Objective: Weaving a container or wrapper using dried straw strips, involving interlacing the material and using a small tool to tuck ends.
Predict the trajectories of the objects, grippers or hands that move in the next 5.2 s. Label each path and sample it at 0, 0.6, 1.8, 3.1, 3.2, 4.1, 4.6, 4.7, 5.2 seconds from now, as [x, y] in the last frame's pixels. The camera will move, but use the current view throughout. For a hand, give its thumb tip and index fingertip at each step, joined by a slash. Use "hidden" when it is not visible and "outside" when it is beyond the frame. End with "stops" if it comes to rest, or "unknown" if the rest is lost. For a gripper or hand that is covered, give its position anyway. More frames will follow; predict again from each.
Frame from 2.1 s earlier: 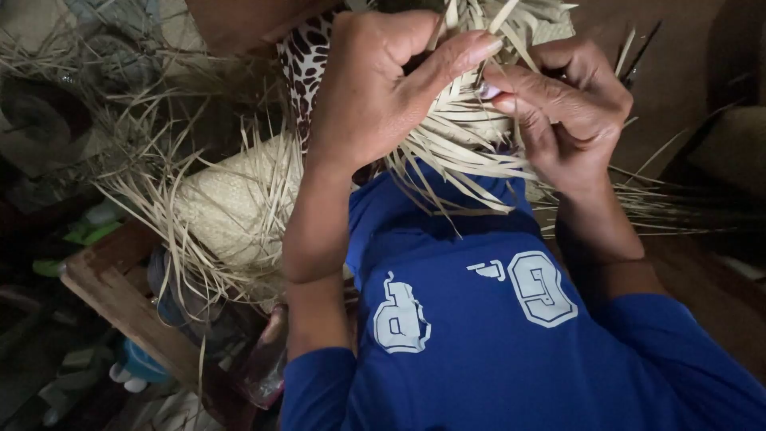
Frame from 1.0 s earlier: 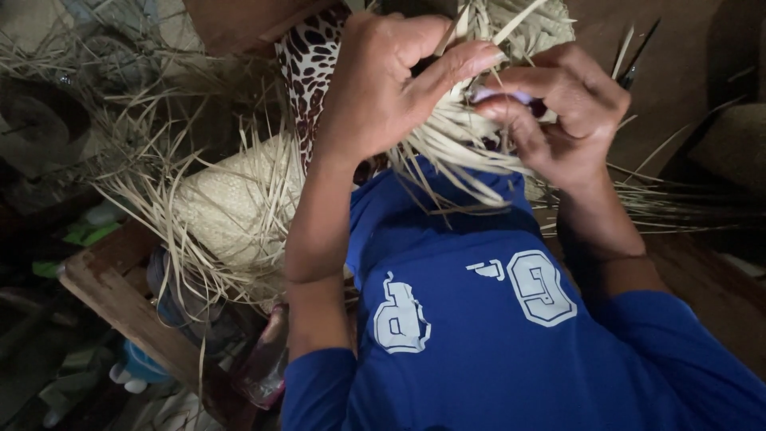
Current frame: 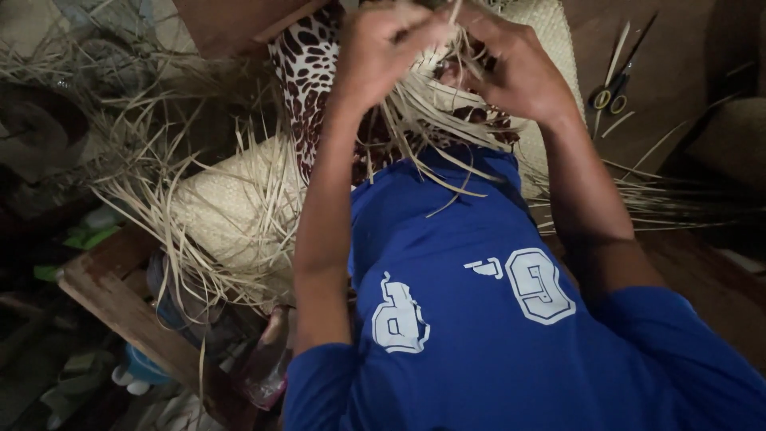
partly woven straw container: [437, 69] [437, 68] [437, 57] [436, 58] [436, 58] [441, 58] stops
left hand: [448, 29]/[445, 29] [398, 54]/[435, 37] [393, 17]/[404, 9] [410, 27]/[402, 6] [405, 20]/[403, 4] [407, 18]/outside [412, 23]/[404, 3] [414, 25]/[407, 13] [414, 23]/outside
right hand: [454, 78]/[445, 5] [445, 69]/[435, 0] [449, 56]/[451, 33] [454, 45]/[466, 27] [454, 44]/[465, 22] [456, 40]/[467, 21] [465, 40]/[471, 5] [464, 39]/[469, 15] [466, 34]/[474, 17]

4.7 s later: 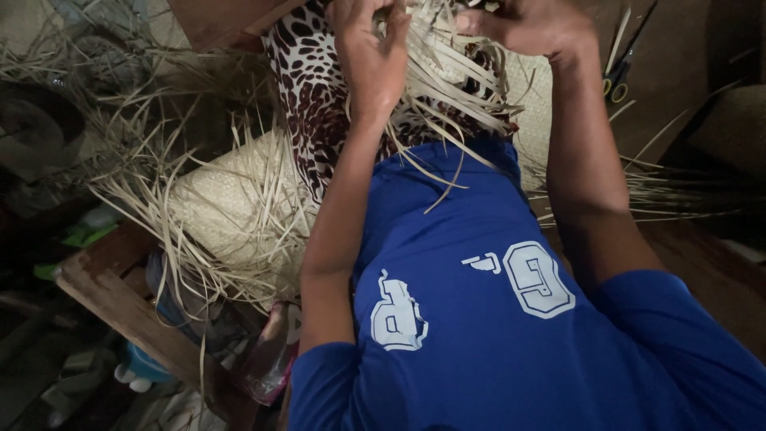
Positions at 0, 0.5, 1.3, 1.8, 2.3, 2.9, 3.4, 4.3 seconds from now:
partly woven straw container: [438, 43] [439, 42] [443, 45] [443, 49] [444, 50] [444, 51] [455, 49] [437, 62]
small purple-handled tool: hidden hidden [493, 101] [484, 59] [504, 42] [506, 47] [521, 32] [453, 56]
left hand: [408, 12]/outside [407, 11]/outside [418, 24]/[424, 9] [424, 52]/[432, 18] [419, 48]/[425, 14] [422, 37]/[421, 12] [435, 33]/outside [441, 13]/[430, 29]
right hand: [459, 25]/outside [462, 21]/[470, 3] [446, 104]/[448, 97] [444, 46]/[459, 36] [482, 58]/[479, 49] [483, 60]/[481, 56] [493, 56]/[514, 18] [466, 65]/[452, 50]

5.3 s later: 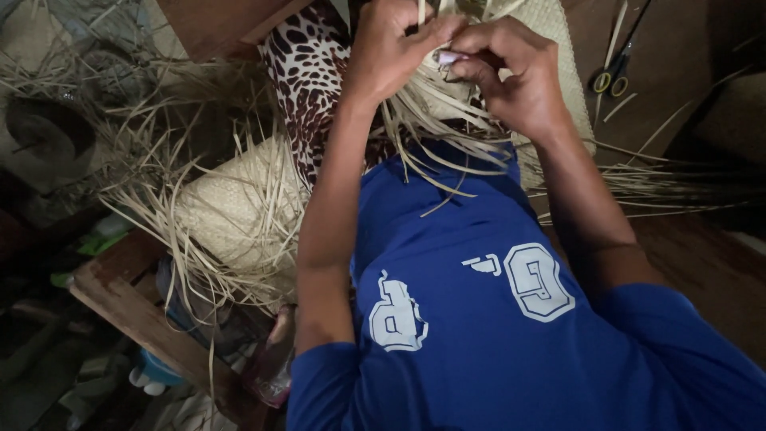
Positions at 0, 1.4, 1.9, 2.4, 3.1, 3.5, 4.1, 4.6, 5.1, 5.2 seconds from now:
partly woven straw container: [433, 69] [429, 66] [414, 60] [430, 56] [455, 50] [459, 50] [454, 51] [451, 48] [446, 51] [445, 51]
small purple-handled tool: [452, 57] [459, 52] [457, 56] [551, 104] [481, 48] stops
left hand: [458, 23]/[438, 42] [397, 13]/outside [372, 10]/outside unknown
right hand: [450, 64]/[456, 51] [451, 62]/[457, 7] [441, 66]/outside [567, 107]/[542, 98] [494, 63]/[476, 36] [501, 59]/[481, 33] [479, 55]/[482, 25] [493, 55]/[483, 29] [475, 52]/[477, 24] [469, 53]/[476, 18]

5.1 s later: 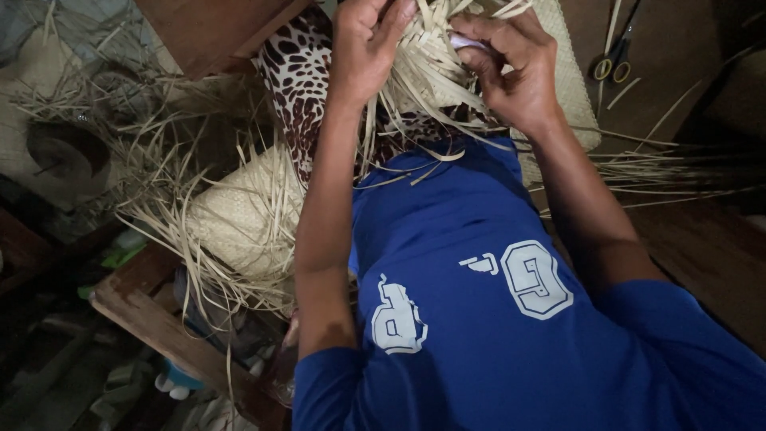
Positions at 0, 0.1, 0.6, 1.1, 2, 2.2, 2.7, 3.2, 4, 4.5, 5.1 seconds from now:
partly woven straw container: [429, 54] [428, 54] [424, 56] [426, 53] [402, 31] [398, 28] [398, 27] [400, 25] [400, 22] [409, 44] [413, 48]
small purple-handled tool: [467, 43] [466, 44] [452, 39] [449, 32] [443, 16] [442, 16] [444, 20] [429, 25] [425, 26] [436, 21] [441, 15]
left hand: [413, 1]/[423, 9] [414, 2]/[424, 8] [410, 16]/[419, 9] [410, 23]/[407, 3] [439, 46]/[435, 43] [437, 44]/[431, 53] [438, 48]/[433, 54] [419, 48]/[413, 53] [425, 49]/[423, 50] outside [389, 1]/outside
right hand: [458, 52]/[457, 24] [453, 53]/[456, 18] [452, 55]/outside [451, 48]/outside [440, 53]/[444, 51] [448, 57]/[444, 45] [454, 57]/[449, 50] [450, 56]/[440, 55] [433, 54]/[439, 52] [435, 38]/[427, 25] [457, 32]/[444, 20]

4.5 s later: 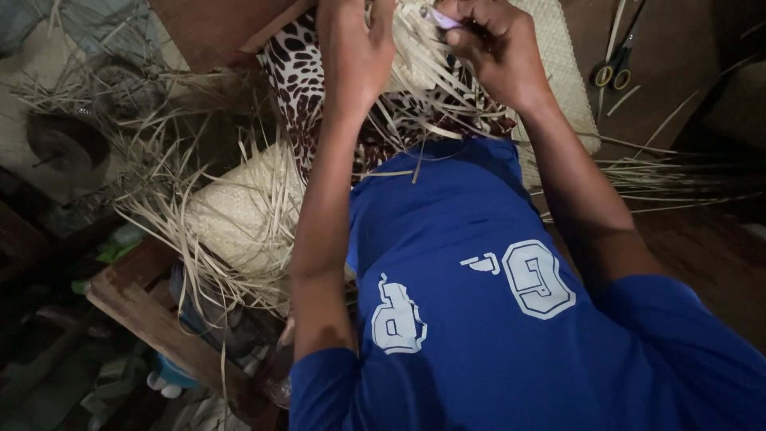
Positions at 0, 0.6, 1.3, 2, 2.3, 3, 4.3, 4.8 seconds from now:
left hand: outside outside outside outside outside outside [403, 11]/outside [397, 12]/outside
right hand: [442, 36]/[435, 23] [464, 31]/[451, 19] [461, 26]/[446, 17] [464, 31]/[448, 26] [460, 28]/[450, 31] [453, 27]/[447, 24] [454, 27]/[449, 23] [450, 30]/[442, 18]

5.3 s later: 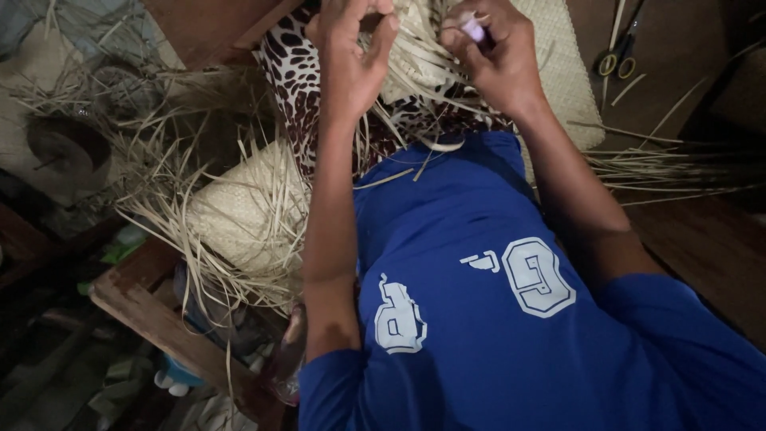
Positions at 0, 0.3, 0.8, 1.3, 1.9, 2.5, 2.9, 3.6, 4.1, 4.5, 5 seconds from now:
partly woven straw container: [416, 46] [412, 45] [414, 42] [416, 40] [419, 40] [421, 37] [420, 46] [410, 57] [411, 57] [420, 59] [457, 78]
small purple-handled tool: [474, 30] [459, 36] [448, 42] [458, 33] [470, 20] [477, 26] [459, 60] [445, 56] [434, 53] [443, 55] [480, 73]
left hand: [401, 15]/[394, 12] [393, 32]/outside [411, 51]/[391, 1] [407, 55]/[390, 26] [410, 47]/[378, 16] [407, 49]/[386, 14] [404, 39]/[394, 24] [409, 9]/[388, 48] [409, 10]/[405, 5] [427, 10]/outside outside/[436, 16]
right hand: [444, 34]/[449, 29] [435, 44]/[429, 25] [437, 43]/[438, 16] [447, 40]/[438, 31] [456, 23]/[453, 22] [450, 44]/[453, 18] [463, 71]/[448, 51] [458, 52]/[423, 40] [455, 58]/[426, 40] [471, 49]/[440, 37] [476, 61]/[476, 50]

